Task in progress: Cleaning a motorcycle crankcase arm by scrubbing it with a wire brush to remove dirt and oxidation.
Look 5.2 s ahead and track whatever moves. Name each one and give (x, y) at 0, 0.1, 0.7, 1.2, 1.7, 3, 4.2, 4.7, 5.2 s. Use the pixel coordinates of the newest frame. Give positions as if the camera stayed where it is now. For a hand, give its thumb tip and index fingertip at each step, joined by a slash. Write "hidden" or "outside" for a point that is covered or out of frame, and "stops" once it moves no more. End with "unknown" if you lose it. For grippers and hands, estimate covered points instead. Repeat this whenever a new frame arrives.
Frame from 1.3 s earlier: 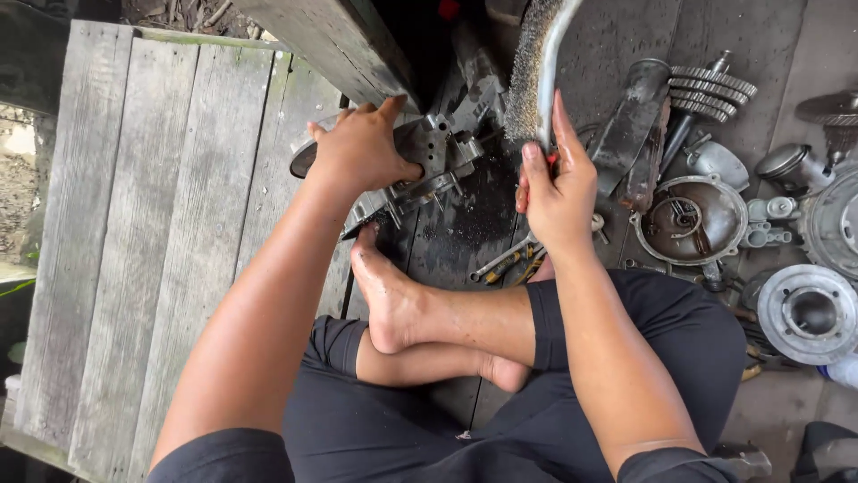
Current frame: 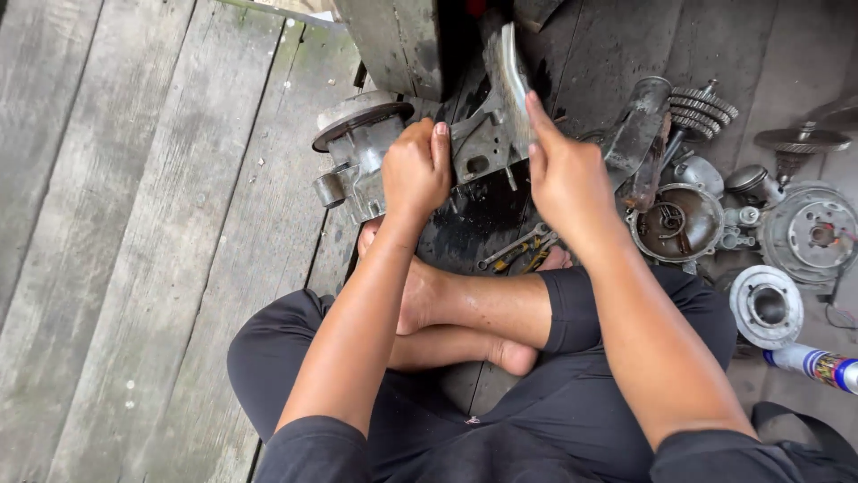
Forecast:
wire brush with red handle: (515, 107) (489, 146) (479, 186) (516, 132) (515, 168) (508, 188) (480, 177) (481, 205) (519, 165)
grey metal motorcycle crankcase with arm: (436, 145) (424, 145) (407, 147) (419, 152) (424, 155) (439, 142) (436, 150) (435, 155) (433, 147)
left hand: (441, 129)/(438, 151) (435, 127)/(438, 152) (436, 143)/(431, 160) (438, 146)/(433, 164) (455, 154)/(445, 169) (445, 145)/(436, 162) stops
right hand: (535, 154)/(525, 99) (518, 189)/(506, 134) (491, 235)/(494, 179) (524, 191)/(524, 136) (530, 217)/(526, 162) (519, 239)/(524, 183) (502, 213)/(502, 174) (507, 246)/(514, 190) (518, 243)/(521, 191)

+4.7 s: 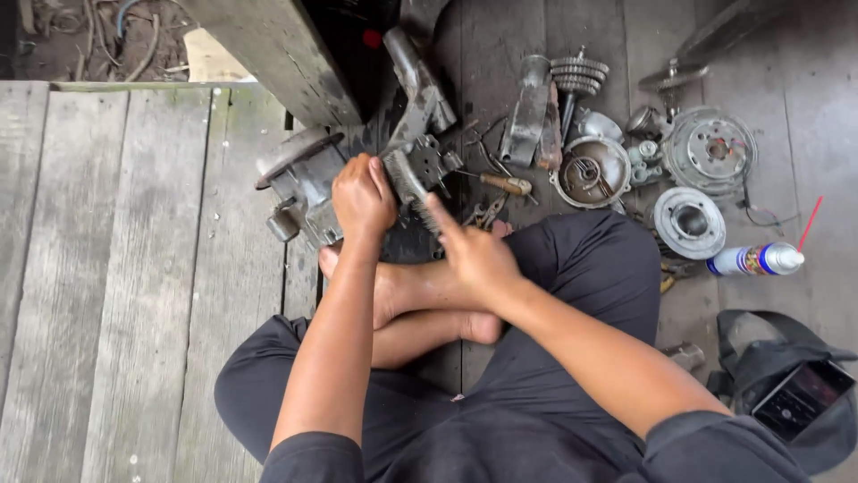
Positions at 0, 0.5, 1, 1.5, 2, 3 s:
wire brush with red handle: (417, 197) (440, 156) (431, 183) (426, 183) (437, 159) (439, 141)
left hand: (374, 158)/(375, 175) (373, 156)/(374, 175) (371, 161)/(373, 181) (365, 153)/(369, 173) (367, 154)/(374, 174) (361, 146)/(364, 165)
right hand: (451, 227)/(440, 177) (462, 224)/(449, 178) (467, 223)/(449, 183) (460, 222)/(436, 188) (477, 195)/(452, 162) (485, 184)/(453, 149)

